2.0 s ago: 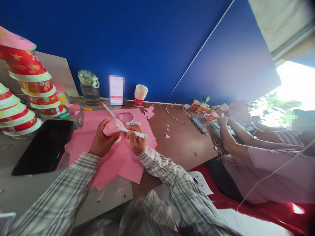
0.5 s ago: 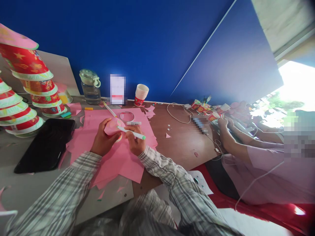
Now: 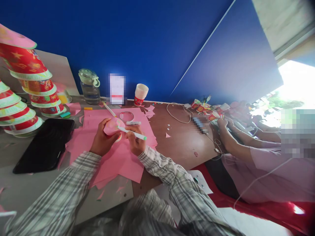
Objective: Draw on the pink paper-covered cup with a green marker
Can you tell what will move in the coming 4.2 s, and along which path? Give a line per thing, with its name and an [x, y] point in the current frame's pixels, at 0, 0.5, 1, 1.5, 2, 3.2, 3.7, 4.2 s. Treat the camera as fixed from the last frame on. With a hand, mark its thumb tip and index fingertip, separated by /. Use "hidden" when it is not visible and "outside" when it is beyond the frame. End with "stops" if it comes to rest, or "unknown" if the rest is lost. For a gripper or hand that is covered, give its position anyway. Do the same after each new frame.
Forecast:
white marker with green end: [133, 133] [133, 133] [132, 133] [134, 133] hidden [133, 139] stops

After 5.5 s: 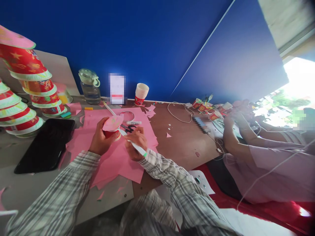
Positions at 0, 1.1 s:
white marker with green end: [134, 144] [126, 131]
right hand: [127, 141]/[125, 136] [124, 129]/[120, 123]

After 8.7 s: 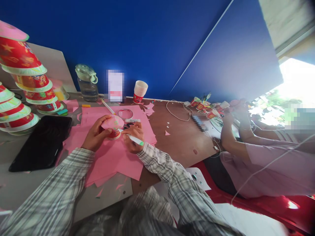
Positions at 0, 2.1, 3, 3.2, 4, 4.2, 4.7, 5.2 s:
red paper cup with pink paper top: [113, 125] [113, 125] [114, 126] [114, 126] [116, 131] [117, 131] [116, 132] [118, 132]
white marker with green end: [132, 138] [138, 123] [131, 121] [131, 121] [131, 122] stops
left hand: [111, 130]/[110, 116] [113, 130]/[110, 115] [116, 134]/[109, 115] [118, 135]/[107, 115] [123, 140]/[101, 115] [122, 140]/[106, 115] [115, 136]/[115, 118] [119, 139]/[118, 122]
right hand: [125, 135]/[122, 134] [133, 120]/[134, 115] [123, 122]/[126, 115] [124, 121]/[125, 116] [122, 122]/[124, 116] [122, 123]/[124, 116] [121, 124]/[123, 116] [123, 125]/[126, 117]

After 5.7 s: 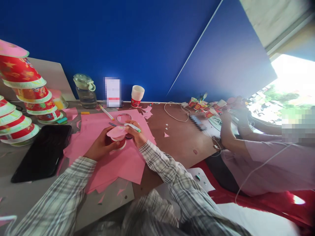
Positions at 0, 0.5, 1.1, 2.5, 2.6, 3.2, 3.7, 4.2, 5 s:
white marker with green end: [132, 127] [131, 131] [125, 137] [123, 139] [123, 139] [123, 140] [122, 143] [132, 138] [122, 143]
right hand: [126, 129]/[126, 122] [124, 136]/[123, 123] [122, 140]/[115, 142] [120, 139]/[115, 139] [120, 139]/[115, 139] [119, 142]/[115, 141] [118, 145]/[114, 143] [126, 139]/[123, 131] [118, 144]/[113, 141]

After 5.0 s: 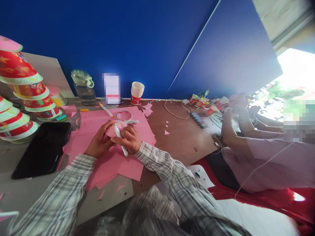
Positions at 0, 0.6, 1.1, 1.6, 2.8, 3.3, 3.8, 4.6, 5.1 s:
white marker with green end: [121, 140] [122, 139] [134, 133] stops
right hand: [117, 141]/[112, 138] [117, 139]/[113, 137] [128, 132]/[125, 125] [129, 130]/[125, 129] stops

